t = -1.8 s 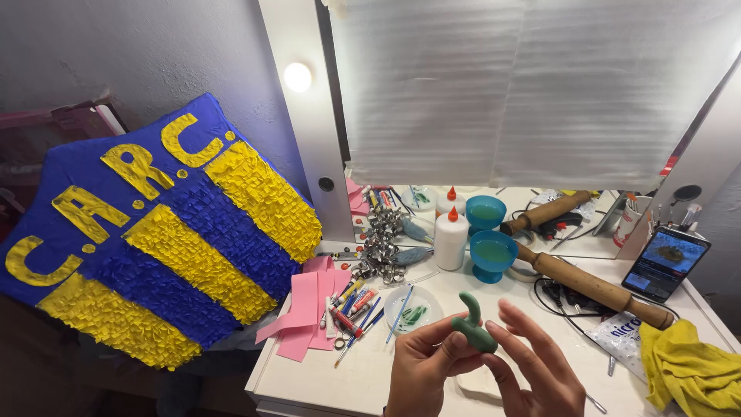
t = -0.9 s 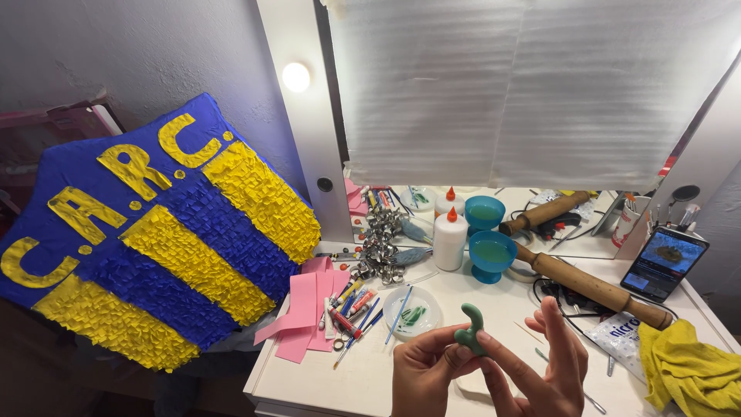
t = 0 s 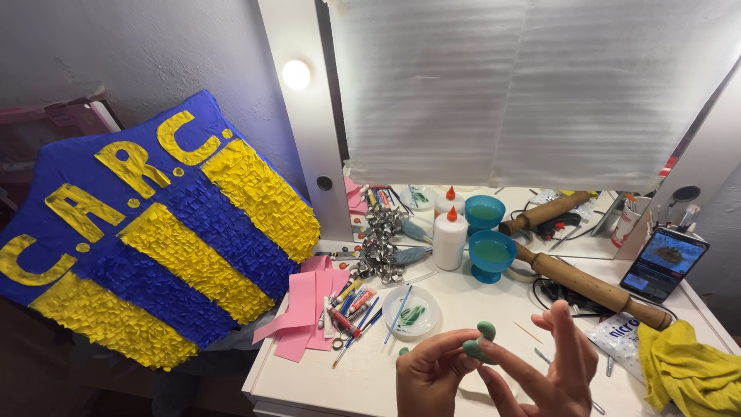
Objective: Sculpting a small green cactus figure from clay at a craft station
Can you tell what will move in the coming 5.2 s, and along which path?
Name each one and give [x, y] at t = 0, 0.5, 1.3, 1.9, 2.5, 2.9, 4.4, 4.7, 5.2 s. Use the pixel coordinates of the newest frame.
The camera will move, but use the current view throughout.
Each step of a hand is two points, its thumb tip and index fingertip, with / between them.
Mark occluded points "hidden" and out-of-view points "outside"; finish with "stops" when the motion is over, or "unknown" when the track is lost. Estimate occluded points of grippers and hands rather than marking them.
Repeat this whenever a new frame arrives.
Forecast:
left hand: [478, 354]/[477, 330] [479, 356]/[475, 333] [477, 354]/[476, 336] [469, 351]/[474, 336] [468, 350]/[471, 334] [471, 354]/[472, 336] [472, 351]/[475, 337] [468, 348]/[474, 334] [465, 340]/[446, 303]
right hand: [487, 356]/[483, 343] [488, 357]/[493, 341] [483, 353]/[482, 358] [467, 365]/[480, 351] [475, 368]/[482, 350] [483, 367]/[486, 346] [480, 365]/[513, 315] [471, 367]/[518, 310] [472, 368]/[514, 307]

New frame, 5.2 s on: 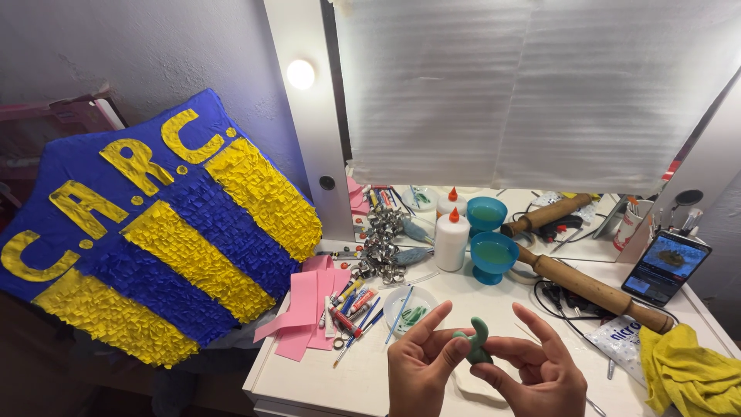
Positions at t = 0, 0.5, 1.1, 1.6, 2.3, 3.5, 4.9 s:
green clay cactus figure: [476, 343] [476, 339] [477, 348] [481, 351] [477, 353] [484, 359] [484, 362]
left hand: [468, 340]/[448, 303] [473, 341]/[441, 297] [464, 340]/[457, 305] [467, 343]/[467, 314] [465, 341]/[483, 317] [469, 353]/[483, 321] [466, 355]/[476, 320]
right hand: [474, 368]/[516, 307] [474, 370]/[520, 307] [499, 341]/[506, 286] [492, 349]/[506, 289] [491, 405]/[490, 346] [508, 404]/[488, 361] [509, 412]/[502, 376]

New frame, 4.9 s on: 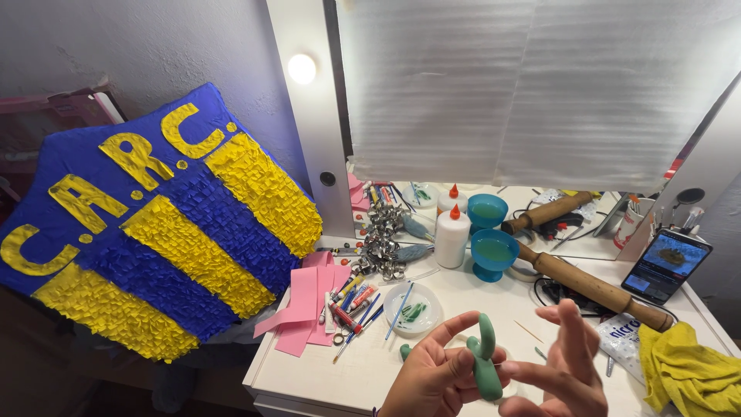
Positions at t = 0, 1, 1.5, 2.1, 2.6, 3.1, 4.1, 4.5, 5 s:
green clay cactus figure: [485, 359] [484, 368] [486, 370] [485, 371] [486, 374] [487, 375] [471, 356] [458, 339] [456, 335]
left hand: [468, 352]/[477, 317] [471, 360]/[493, 323] [477, 358]/[498, 326] [478, 359]/[504, 329] [480, 362]/[505, 329] [481, 367]/[505, 328] [459, 348]/[481, 331] [439, 328]/[457, 324] [439, 329]/[456, 316]
right hand: [510, 409]/[504, 373] [515, 403]/[501, 369] [522, 410]/[508, 375] [526, 399]/[505, 382] [500, 373]/[500, 375] [531, 411]/[509, 376] [524, 277]/[534, 266] [489, 270]/[503, 252] [491, 273]/[502, 257]

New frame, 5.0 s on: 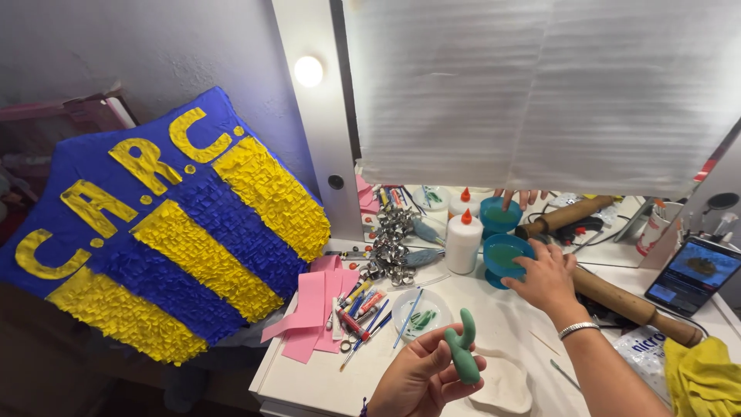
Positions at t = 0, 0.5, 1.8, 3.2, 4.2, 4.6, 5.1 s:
green clay cactus figure: [463, 349] [461, 344] [475, 365] [476, 364] [482, 370] [491, 380] [494, 382]
left hand: [445, 342]/[464, 327] [444, 344]/[453, 327] [469, 379]/[461, 352] [482, 386]/[467, 363] [464, 367]/[479, 335] [471, 375]/[490, 345] [479, 377]/[491, 337]
right hand: [502, 279]/[514, 263] [524, 387]/[502, 324] [481, 392]/[500, 363] [501, 372]/[496, 371] outside/[495, 373] outside/[506, 409] outside

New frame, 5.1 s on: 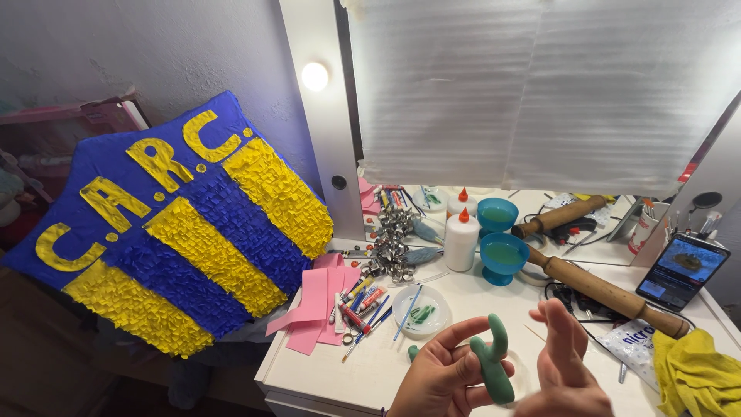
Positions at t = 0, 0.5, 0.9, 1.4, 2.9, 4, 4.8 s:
green clay cactus figure: [493, 360] [493, 367] [495, 370] [490, 366] [512, 343] [510, 344] [504, 335]
left hand: [480, 353]/[491, 321] [483, 359]/[499, 327] [486, 364]/[504, 329] [484, 359]/[502, 323] [502, 338]/[520, 308] [499, 340]/[498, 296] [506, 344]/[469, 283]
right hand: [531, 408]/outside outside/[503, 368] outside/[496, 379] outside/[506, 373] [541, 351]/[511, 358] [533, 382]/[519, 355] [519, 354]/[539, 321]

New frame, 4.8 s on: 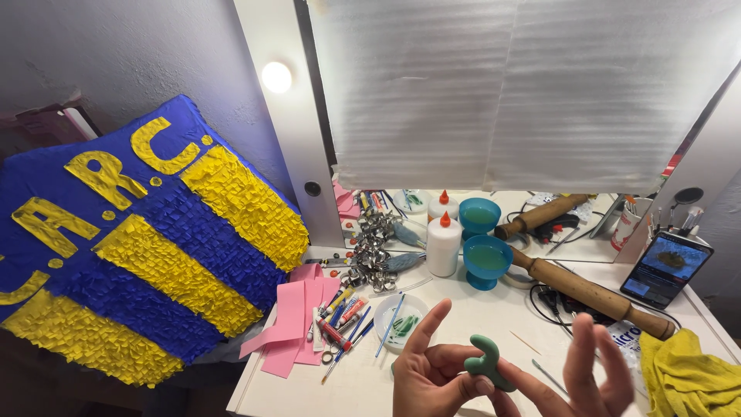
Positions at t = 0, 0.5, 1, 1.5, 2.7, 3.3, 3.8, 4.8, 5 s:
green clay cactus figure: [487, 363] [483, 358] [485, 360] [480, 354] [489, 369] [490, 375] [492, 378] [482, 368] [484, 369]
left hand: [490, 375]/[448, 303] [487, 372]/[445, 302] [486, 374]/[443, 304] [487, 371]/[444, 304] [486, 375]/[454, 310] [485, 372]/[449, 308] [483, 374]/[451, 311] [477, 380]/[423, 307] [479, 380]/[421, 304]
right hand: [504, 385]/[525, 353] [580, 375]/[618, 367] [505, 378]/[513, 344] [532, 385]/[557, 360] [515, 415]/[519, 366] [504, 369]/[525, 285] [520, 375]/[533, 281] [504, 406]/[516, 351] [501, 374]/[510, 331]

